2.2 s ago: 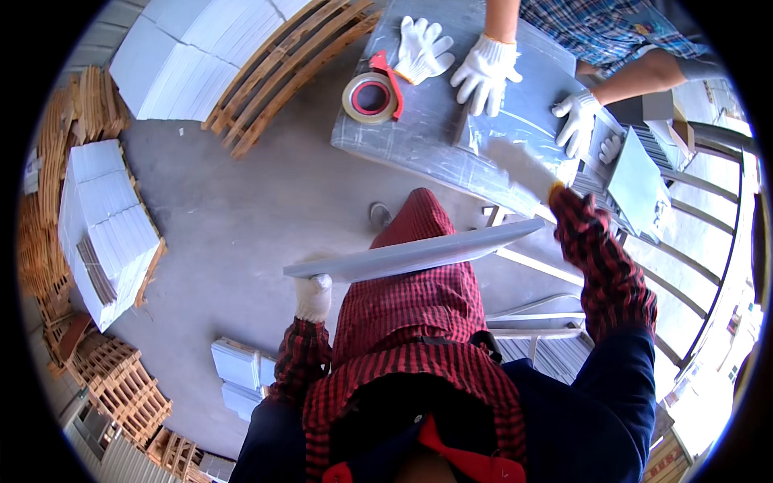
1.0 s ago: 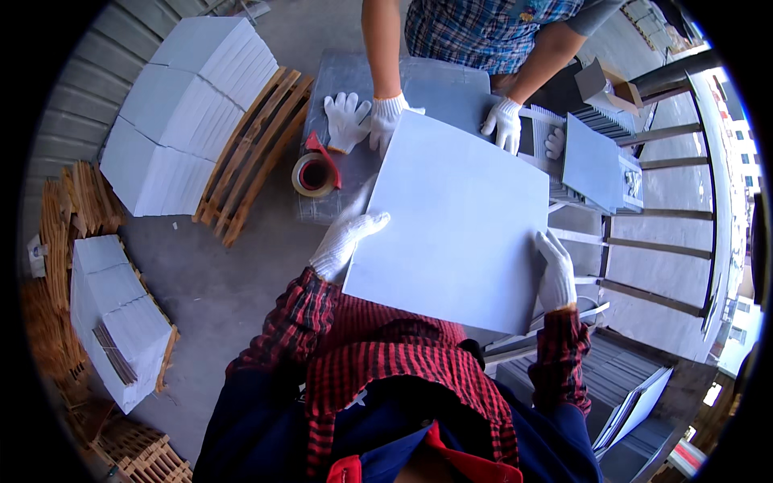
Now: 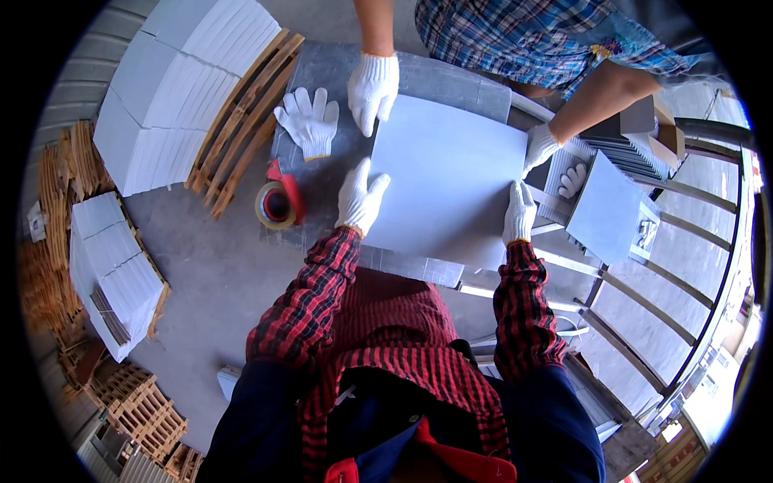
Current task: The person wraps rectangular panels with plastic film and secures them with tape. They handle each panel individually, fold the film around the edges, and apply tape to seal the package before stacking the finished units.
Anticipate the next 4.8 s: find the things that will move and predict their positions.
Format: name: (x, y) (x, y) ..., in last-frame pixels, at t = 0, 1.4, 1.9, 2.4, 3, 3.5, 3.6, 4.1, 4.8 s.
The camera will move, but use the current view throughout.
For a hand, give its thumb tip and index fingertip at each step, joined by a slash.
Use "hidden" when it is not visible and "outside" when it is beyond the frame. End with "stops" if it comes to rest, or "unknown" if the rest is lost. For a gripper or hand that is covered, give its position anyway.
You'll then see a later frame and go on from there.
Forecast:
dark gray square tile: hidden hidden hidden hidden hidden hidden hidden (465, 411) (445, 394)
left hand: (385, 178)/(367, 159) (341, 235)/(344, 211) (392, 348)/(402, 340) (432, 396)/(435, 388) (448, 413)/(448, 406) (455, 409)/(452, 399) (451, 411)/(448, 401) (435, 423)/(432, 413) (431, 417)/(428, 407)
right hand: (517, 182)/(516, 178) (481, 322)/(473, 325) (397, 372)/(397, 372) (411, 396)/(410, 392) (452, 410)/(459, 416) (459, 412)/(473, 417) (460, 413)/(474, 417) (457, 414)/(471, 416) (436, 409)/(438, 407)

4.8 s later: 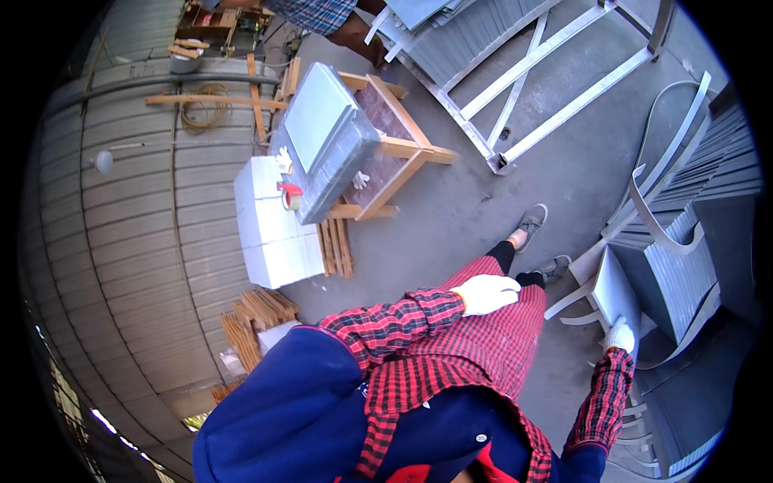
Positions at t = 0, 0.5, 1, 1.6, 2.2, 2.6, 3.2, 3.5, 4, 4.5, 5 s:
dark gray square tile: (616, 296) (580, 284) (421, 233) (363, 230) (343, 195) (306, 184) (260, 182) (261, 187) (282, 179) (298, 175) (301, 191)
loose white work glove: (284, 159) (284, 159) (284, 159) (284, 159) (284, 159) (284, 159) (283, 163) (310, 163) (301, 125) (279, 204) (335, 194)
left hand: (515, 297)/(516, 289) (473, 291)/(480, 287) (389, 234)/(397, 226) (319, 240)/(336, 237) (301, 227)/(319, 217) (262, 227)/(269, 213) (257, 193)/(264, 183) (261, 192)/(266, 184) (254, 216)/(263, 209) (257, 235)/(264, 226) (270, 227)/(270, 231)
right hand: (616, 328)/(620, 324) (587, 308)/(595, 310) (449, 255)/(452, 246) (387, 185)/(405, 188) (367, 145)/(371, 151) (342, 136)/(356, 139) (292, 163)/(283, 158) (303, 157)/(298, 153) (293, 126)/(297, 125) (268, 206)/(260, 211) (317, 201)/(323, 206)

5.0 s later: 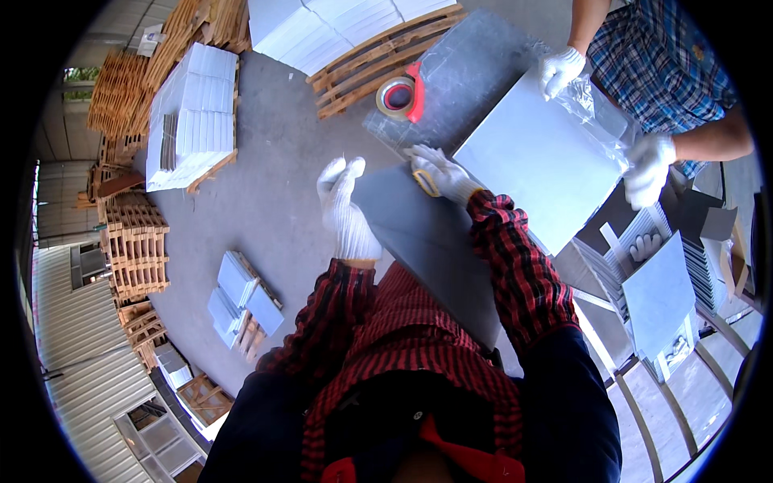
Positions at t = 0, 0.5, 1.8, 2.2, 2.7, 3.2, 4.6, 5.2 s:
dark gray square tile: (429, 242) (445, 249) (448, 246) (466, 230) (476, 211) (511, 233) (556, 165) (552, 167)
loose white work glove: (429, 173) (498, 235) (454, 80) (469, 80) stops
left hand: (345, 173)/(337, 165) (354, 181)/(341, 168) (355, 176)/(346, 166) (370, 144)/(361, 131) (402, 115)/(436, 136) (468, 134)/(485, 139) (526, 110)/(516, 95) (499, 135)/(487, 116)
right hand: (413, 167)/(407, 163) (494, 224)/(488, 202) (459, 87)/(466, 79) (523, 278)/(539, 257) (525, 250)/(524, 244) (496, 314)/(495, 304) (608, 212)/(595, 216) (598, 216)/(600, 220)

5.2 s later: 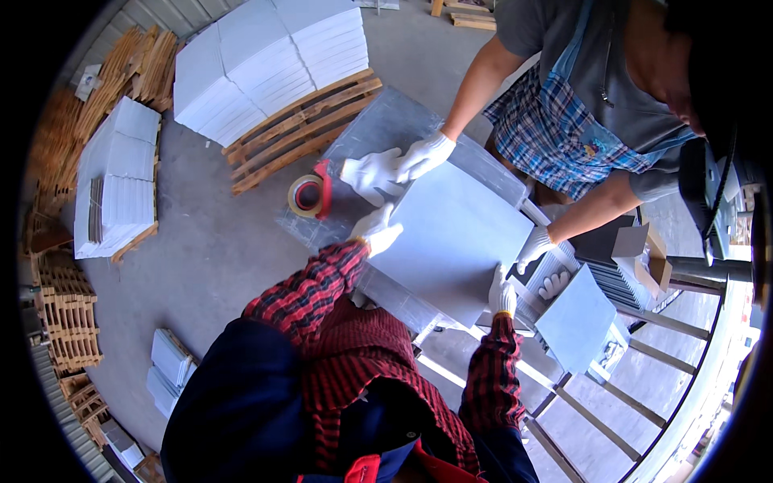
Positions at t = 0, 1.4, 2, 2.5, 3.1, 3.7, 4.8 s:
stack of gray tiles: hidden hidden (430, 226) (401, 167) (394, 172) (368, 163) (379, 176)
left hand: (397, 225)/(385, 205) (387, 260)/(388, 233) (368, 246)/(370, 243) (391, 220)/(406, 216) (399, 195)/(408, 192) (404, 183)/(414, 180) (409, 176)/(421, 173)
right hand: (498, 273)/(501, 273) (484, 282)/(474, 281) (411, 249)/(461, 264) (372, 229)/(415, 232) (414, 240)/(417, 213) (384, 217)/(387, 190) (248, 344)/(245, 339)

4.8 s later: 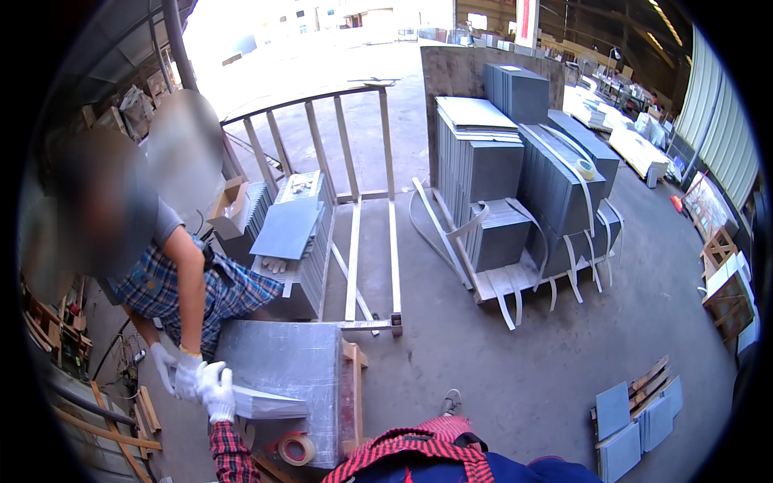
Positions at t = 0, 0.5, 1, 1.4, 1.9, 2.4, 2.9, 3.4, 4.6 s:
left hand: (226, 374)/(222, 369) (223, 383)/(211, 379) (386, 417)/(381, 418) (397, 348)/(393, 356) (387, 302)/(383, 312) (401, 267)/(395, 278) (411, 250)/(403, 263) (412, 245)/(403, 259) (436, 109)/(434, 107)
right hand: (488, 430)/(490, 436) (517, 380)/(513, 387) (520, 372)/(517, 380) (517, 329)/(516, 339) (511, 295)/(511, 305) (509, 272)/(509, 283) (474, 139)/(473, 145) (497, 130)/(509, 129) (490, 132)/(495, 134)

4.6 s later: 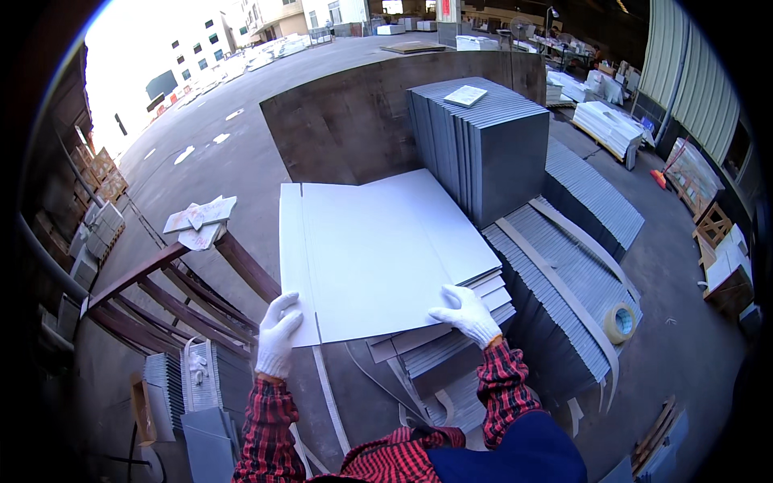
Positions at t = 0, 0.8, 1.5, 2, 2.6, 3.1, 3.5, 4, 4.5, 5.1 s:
white flat cardboard box: (380, 254) outside hidden hidden hidden hidden hidden hidden hidden hidden
left hand: (296, 315)/(295, 296) outside unknown
right hand: (433, 314)/(444, 289) (296, 458)/(286, 446) outside unknown

